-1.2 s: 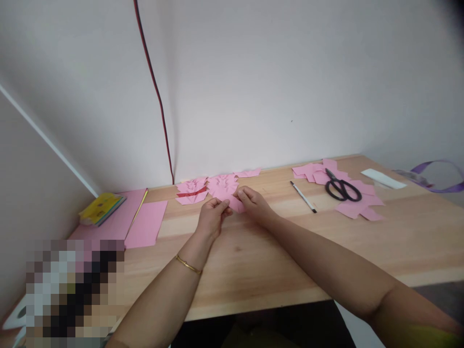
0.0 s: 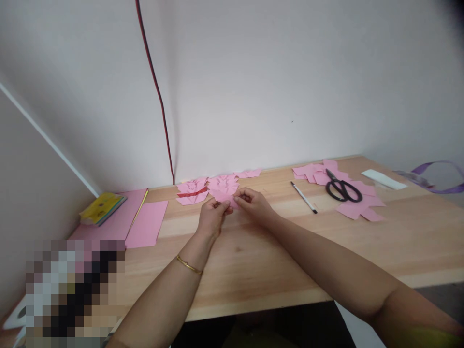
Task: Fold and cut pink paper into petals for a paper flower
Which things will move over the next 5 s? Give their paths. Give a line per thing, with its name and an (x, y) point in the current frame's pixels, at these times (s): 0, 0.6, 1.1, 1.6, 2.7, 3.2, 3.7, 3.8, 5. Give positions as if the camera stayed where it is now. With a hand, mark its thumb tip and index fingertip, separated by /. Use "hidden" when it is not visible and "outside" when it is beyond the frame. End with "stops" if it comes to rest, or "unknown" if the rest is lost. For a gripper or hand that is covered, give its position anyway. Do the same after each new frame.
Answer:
small pink paper petal piece: (228, 199) (228, 200) (230, 200) (233, 201) (232, 199) (232, 196) (236, 207) (238, 207) (232, 201)
left hand: (231, 201)/(228, 200) (232, 203)/(230, 201) (222, 194)/(226, 202) (232, 201)/(227, 209) (237, 204)/(232, 212) (230, 203)/(229, 206) (229, 200)/(225, 206) (229, 200)/(226, 207) (236, 205)/(231, 213)

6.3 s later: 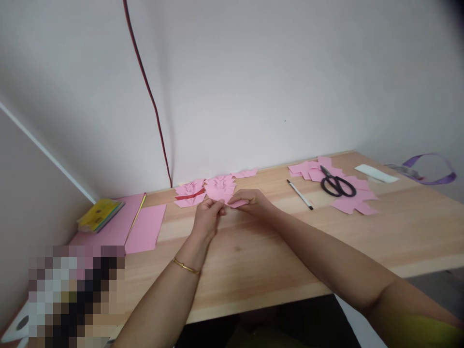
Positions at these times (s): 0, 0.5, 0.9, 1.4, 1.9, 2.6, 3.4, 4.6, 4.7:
small pink paper petal piece: (233, 202) (232, 199) (232, 198) (232, 198) (231, 198) (231, 198) (228, 199) (224, 202) (223, 202)
left hand: (225, 200)/(222, 206) (228, 201)/(228, 205) (229, 202)/(229, 207) (228, 202)/(229, 207) (232, 204)/(229, 211) (232, 203)/(229, 204) (232, 205)/(228, 209) stops
right hand: (233, 206)/(230, 205) (234, 199)/(234, 200) (234, 197)/(237, 199) (235, 196)/(236, 197) (234, 197)/(236, 197) (233, 200)/(234, 200) (236, 203)/(236, 204) (233, 209)/(231, 209) (233, 209)/(228, 206)

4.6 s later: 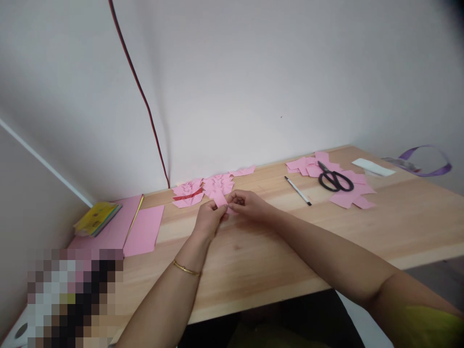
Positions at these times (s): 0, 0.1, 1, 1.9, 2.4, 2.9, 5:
right hand: (231, 207)/(230, 208) (231, 208)/(226, 205) (229, 208)/(230, 207) (232, 202)/(236, 197) (232, 202)/(235, 198) (231, 207)/(233, 202) unknown

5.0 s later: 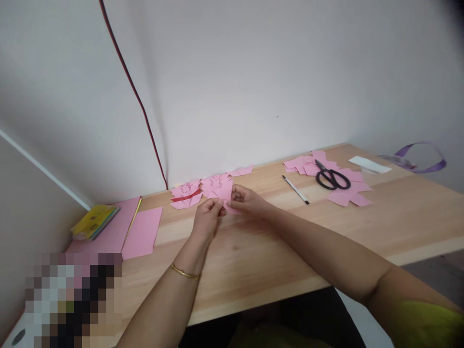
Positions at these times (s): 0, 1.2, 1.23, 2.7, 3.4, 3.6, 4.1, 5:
small pink paper petal piece: (225, 195) (228, 211) (228, 211) (229, 209) (228, 209) (228, 208) (228, 206) (227, 199)

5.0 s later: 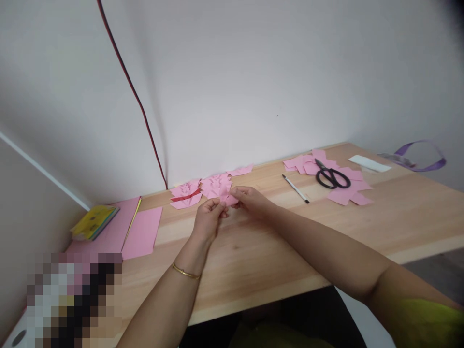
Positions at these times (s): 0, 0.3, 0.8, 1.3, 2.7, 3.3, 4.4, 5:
right hand: (230, 194)/(234, 203) (228, 201)/(233, 206) (228, 202)/(234, 208) (226, 204)/(230, 212) (226, 205)/(231, 211) (228, 202)/(228, 208) (230, 199)/(236, 204) (228, 201)/(233, 205)

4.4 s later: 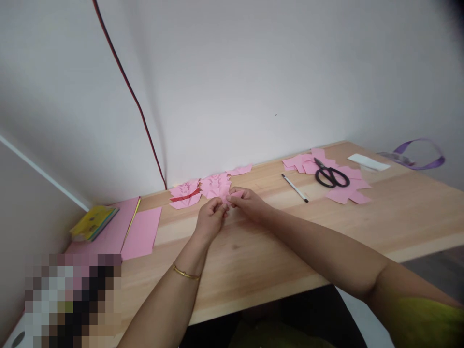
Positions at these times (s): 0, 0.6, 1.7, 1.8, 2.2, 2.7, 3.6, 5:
right hand: (229, 198)/(235, 204) (227, 201)/(232, 205) (224, 204)/(225, 204) (225, 204)/(225, 204) (228, 198)/(231, 201) (228, 198)/(232, 200) (228, 201)/(232, 206) (226, 205)/(229, 211)

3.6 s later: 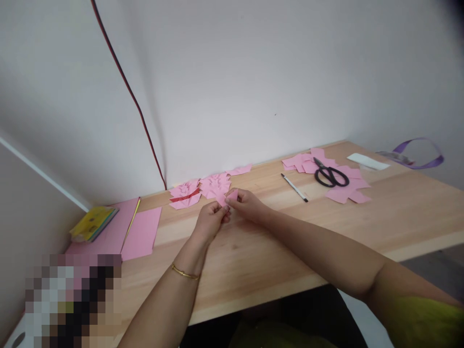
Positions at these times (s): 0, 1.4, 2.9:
left hand: (230, 206)/(228, 213) (220, 199)/(221, 207) (227, 203)/(223, 210)

